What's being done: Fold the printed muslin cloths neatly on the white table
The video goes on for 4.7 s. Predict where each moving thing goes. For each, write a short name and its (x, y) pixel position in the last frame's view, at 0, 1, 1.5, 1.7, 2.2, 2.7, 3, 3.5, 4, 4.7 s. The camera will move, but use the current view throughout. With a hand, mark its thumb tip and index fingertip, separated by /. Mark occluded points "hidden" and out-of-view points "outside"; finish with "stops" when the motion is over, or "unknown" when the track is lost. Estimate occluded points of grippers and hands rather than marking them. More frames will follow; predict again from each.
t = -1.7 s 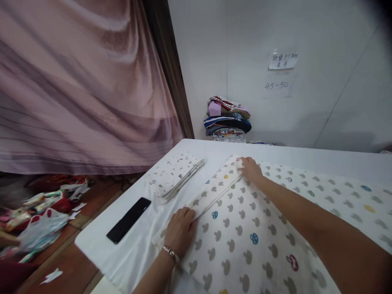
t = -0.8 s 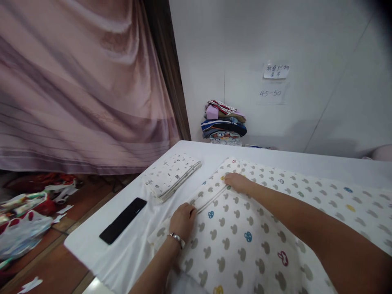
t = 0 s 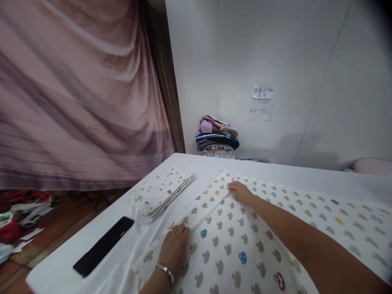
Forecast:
mushroom-print muslin cloth: (248, 241) (217, 226) (205, 222) (204, 223) (204, 222) (208, 221) (208, 218) (206, 217) (206, 218) (207, 220)
left hand: (181, 238)/(189, 237) (149, 236)/(156, 229) (143, 231)/(147, 226) (141, 229)/(143, 226) (142, 229)/(142, 230) stops
right hand: (233, 190)/(227, 190) (217, 162)/(216, 163) (204, 161)/(204, 163) (203, 163)/(204, 164) (201, 169)/(200, 169) (199, 187)/(203, 180) (202, 179)/(206, 174) (211, 169)/(210, 168) (213, 167)/(212, 166) (211, 168)/(210, 164)

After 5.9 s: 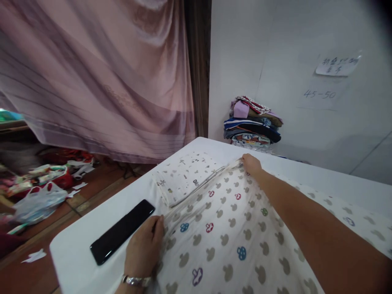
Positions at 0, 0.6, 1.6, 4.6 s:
mushroom-print muslin cloth: (239, 229) (289, 275) outside outside
left hand: (163, 220)/(163, 226) (176, 260)/(176, 258) (230, 273)/(227, 272) (238, 262)/(246, 257)
right hand: (243, 159)/(242, 161) (285, 173)/(279, 171) (296, 201)/(301, 208) unknown

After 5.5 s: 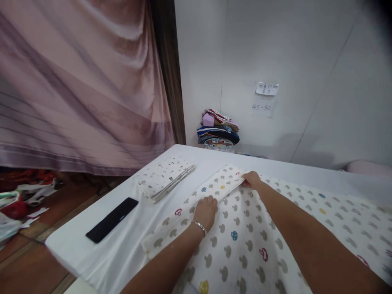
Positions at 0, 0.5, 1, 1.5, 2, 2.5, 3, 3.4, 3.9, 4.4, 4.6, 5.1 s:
mushroom-print muslin cloth: (251, 233) (255, 228) (258, 227) (256, 225) (256, 228) (251, 231) (234, 223) (214, 209) (197, 204) (200, 209) (205, 210) (203, 207)
left hand: (212, 207)/(215, 205) (231, 190)/(230, 190) (233, 188)/(233, 190) (234, 191)/(234, 194) (233, 191)/(233, 191) (207, 204)/(210, 199) (165, 218)/(174, 210) (151, 201)/(156, 200) (154, 199)/(156, 201) (155, 197)/(155, 200) stops
right hand: (241, 172)/(242, 174) (242, 176)/(243, 174) (242, 177)/(243, 175) (241, 178)/(243, 177) (243, 177)/(244, 175) (243, 173)/(244, 167) (234, 161)/(235, 158) (213, 151)/(214, 148) unknown

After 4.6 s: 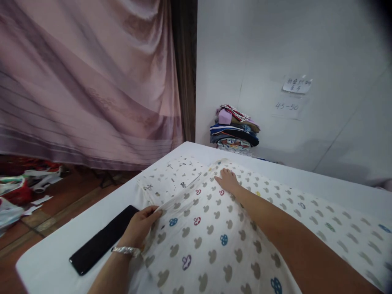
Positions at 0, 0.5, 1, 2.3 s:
mushroom-print muslin cloth: (227, 233) (224, 228) (221, 218) (224, 217)
left hand: (165, 210)/(164, 214) (166, 210)/(163, 214) (159, 209)/(157, 216) (161, 212)/(158, 219)
right hand: (215, 177)/(219, 171) (220, 170)/(224, 167) (226, 163)/(226, 159) unknown

